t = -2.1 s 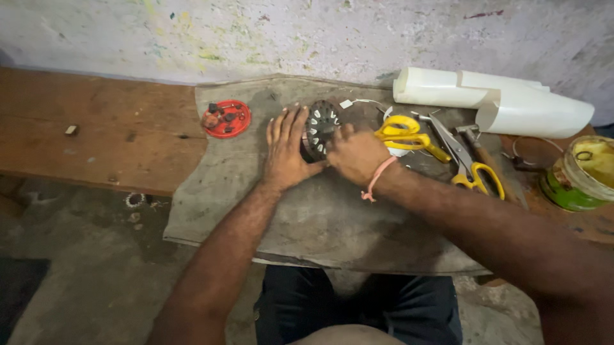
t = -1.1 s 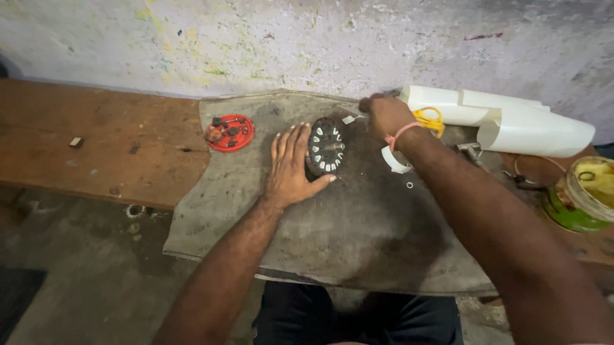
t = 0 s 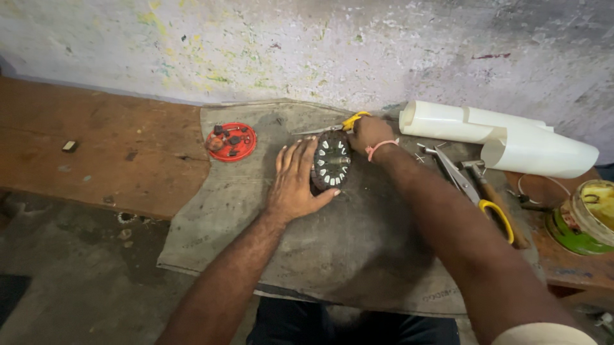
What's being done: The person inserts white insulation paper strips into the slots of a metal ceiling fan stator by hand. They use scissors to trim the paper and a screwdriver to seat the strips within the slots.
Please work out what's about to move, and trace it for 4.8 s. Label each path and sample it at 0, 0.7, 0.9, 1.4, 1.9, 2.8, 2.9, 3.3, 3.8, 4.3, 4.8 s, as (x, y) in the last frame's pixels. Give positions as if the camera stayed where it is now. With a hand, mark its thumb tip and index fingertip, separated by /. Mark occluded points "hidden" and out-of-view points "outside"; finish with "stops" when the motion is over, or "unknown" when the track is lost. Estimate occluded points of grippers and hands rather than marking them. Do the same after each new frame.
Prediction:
round metal fan stator: (331, 161) (329, 162) (340, 166) (371, 172) stops
small white insulation paper piece: hidden (372, 130) (376, 143) (384, 160) (385, 158) (388, 163) (387, 165) (387, 169) (392, 153) (383, 142) (388, 156)
left hand: (336, 192)/(312, 138) (332, 186)/(305, 134) (329, 174)/(312, 141) (370, 166)/(380, 151) (375, 159)/(378, 152) (377, 162)/(378, 160) (377, 163)/(376, 164) (382, 167)/(379, 166) (380, 145)/(383, 141) (374, 132)/(376, 130) (373, 148)/(377, 145)
right hand: (349, 138)/(358, 135) (381, 130)/(377, 137) (382, 143)/(381, 152) (391, 157)/(388, 166) (396, 154)/(390, 163) (393, 162)/(393, 162) (392, 165)/(392, 164) (394, 168)/(393, 165) (384, 169)/(392, 140) (387, 160)/(406, 128) (388, 161)/(393, 150)

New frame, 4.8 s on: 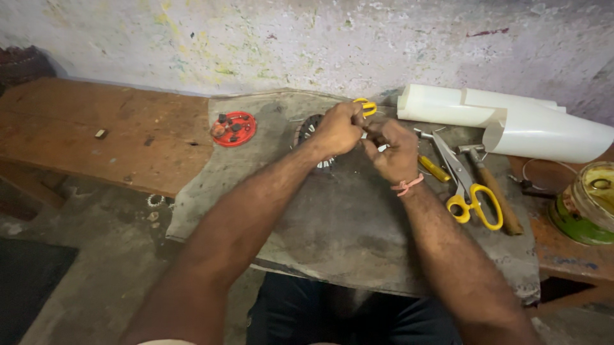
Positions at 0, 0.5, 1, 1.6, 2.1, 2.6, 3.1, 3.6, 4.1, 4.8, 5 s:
round metal fan stator: (314, 142) (314, 142) (330, 151) (325, 159) (315, 155) (307, 154) (300, 154) (298, 152) (296, 152) (313, 164) (321, 154)
small white insulation paper piece: (364, 135) (365, 135) (358, 141) (335, 152) (335, 152) (336, 152) (337, 153) (339, 152) (339, 147) hidden hidden
left hand: (356, 129)/(359, 126) (317, 93)/(312, 98) (327, 121)/(335, 121) (328, 139)/(340, 131) (333, 143)/(341, 135) (332, 144)/(341, 135) (331, 144)/(339, 135) (331, 145)/(340, 136) (330, 146)/(340, 135) (352, 161)/(357, 135) (359, 170)/(354, 134)
right hand: (365, 140)/(369, 129) (365, 140)/(372, 134) (358, 150)/(364, 142) (338, 155)/(341, 157) (342, 152)/(341, 153) (342, 154)/(342, 154) (341, 163)/(346, 156) (341, 161)/(345, 160) (335, 160)/(340, 155) (363, 169)/(360, 161) (369, 165)/(360, 152)

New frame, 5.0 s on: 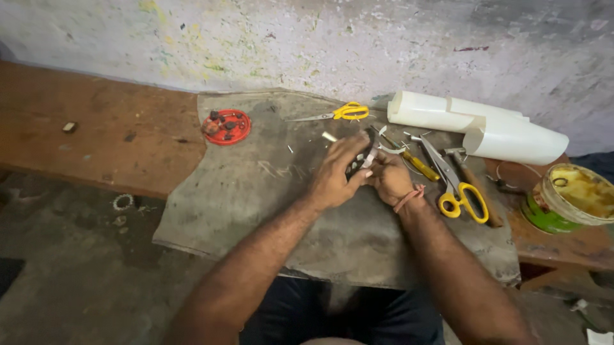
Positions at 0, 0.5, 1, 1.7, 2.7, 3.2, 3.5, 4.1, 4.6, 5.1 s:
round metal fan stator: (366, 157) (361, 154) (361, 150) (360, 148) (352, 143) stops
left hand: (367, 172)/(364, 138) (362, 171)/(356, 144) (356, 164)/(355, 144) (355, 157)/(357, 140) (344, 148)/(348, 132) (346, 148)/(349, 134) stops
right hand: (368, 167)/(360, 154) (366, 163)/(360, 148) (374, 154)/(363, 153) (369, 155)/(359, 155) (364, 162)/(362, 150) (366, 161)/(366, 155) (366, 160)/(365, 149) (366, 160)/(368, 155) (368, 160)/(372, 160) (371, 164)/(368, 159)

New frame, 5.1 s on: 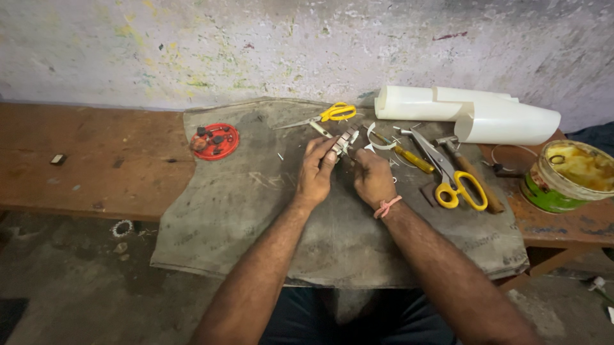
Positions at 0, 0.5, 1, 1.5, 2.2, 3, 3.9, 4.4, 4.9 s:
round metal fan stator: (339, 146) (337, 149) (339, 148) (339, 148) (340, 147) (335, 140) (320, 143) (319, 143) (320, 150)
white insulation paper strip: hidden (379, 155) (379, 155) (379, 155) (379, 155) (379, 155) (379, 155) (397, 147) (357, 186)
left hand: (334, 152)/(335, 138) (333, 155)/(336, 137) (336, 155)/(337, 139) (336, 155)/(335, 142) (335, 156)/(335, 141) (322, 148)/(323, 138) (300, 143)/(301, 137) (314, 149)/(289, 133) (362, 184)/(364, 183)
right hand: (358, 164)/(354, 160) (360, 166)/(357, 162) (359, 165)/(355, 158) (362, 166)/(357, 160) (358, 166)/(356, 162) (338, 150)/(333, 141) (397, 167)/(387, 147) (410, 148)/(412, 144) (386, 202)/(390, 190)

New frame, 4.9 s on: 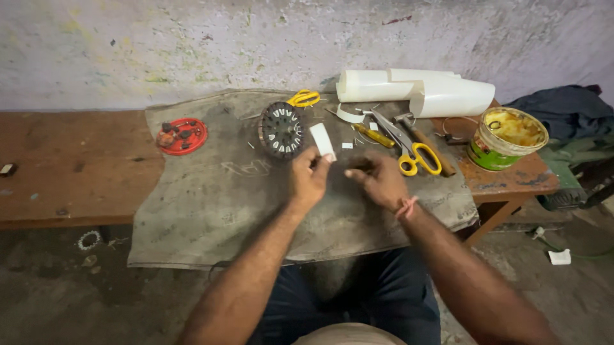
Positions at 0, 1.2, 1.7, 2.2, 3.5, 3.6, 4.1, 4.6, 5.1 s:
large yellow-handled tailor shears: (405, 143) (365, 150) (356, 149) (358, 146) (361, 145) (362, 146) (365, 146) (363, 147) (383, 141)
white insulation paper strip: (322, 141) (316, 73) (337, 82) (346, 75) (350, 74) (350, 74) (347, 76) (346, 78) (340, 74)
left hand: (330, 157)/(332, 157) (306, 72)/(308, 71) (322, 81)/(323, 84) (330, 75)/(332, 79) (336, 74)/(338, 77) (337, 73)/(339, 76) (341, 73)/(341, 75) (340, 72)/(333, 75) (330, 80)/(332, 81)
right hand: (353, 172)/(356, 160) (383, 182)/(364, 153) (368, 182)/(357, 151) (367, 177)/(358, 148) (370, 176)/(363, 147) (371, 176)/(363, 147) (377, 178)/(364, 150) (382, 177)/(365, 155) (395, 167)/(383, 144)

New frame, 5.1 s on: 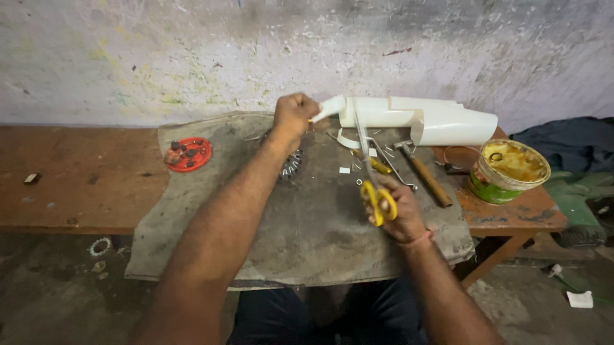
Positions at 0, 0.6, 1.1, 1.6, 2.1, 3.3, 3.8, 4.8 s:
large yellow-handled tailor shears: (369, 172) (405, 182) (400, 178) stops
white insulation paper strip: (330, 107) (345, 178) stops
short white insulation paper cutting: hidden (336, 176) (324, 199) (322, 200) (322, 200) (321, 200) (319, 197) (318, 193)
left hand: (318, 113)/(320, 114) (334, 172)/(332, 170) (321, 196)/(321, 192) (318, 196)/(318, 176) (317, 195)/(318, 178) (316, 197)/(319, 188) (309, 198)/(315, 191) (310, 197)/(312, 189)
right hand: (377, 200)/(367, 176) (409, 188)/(411, 181) (347, 196)/(343, 187) (326, 199)/(322, 193) (328, 197)/(324, 193) (331, 202)/(322, 197) (333, 186)/(329, 183) (317, 112)/(314, 105)

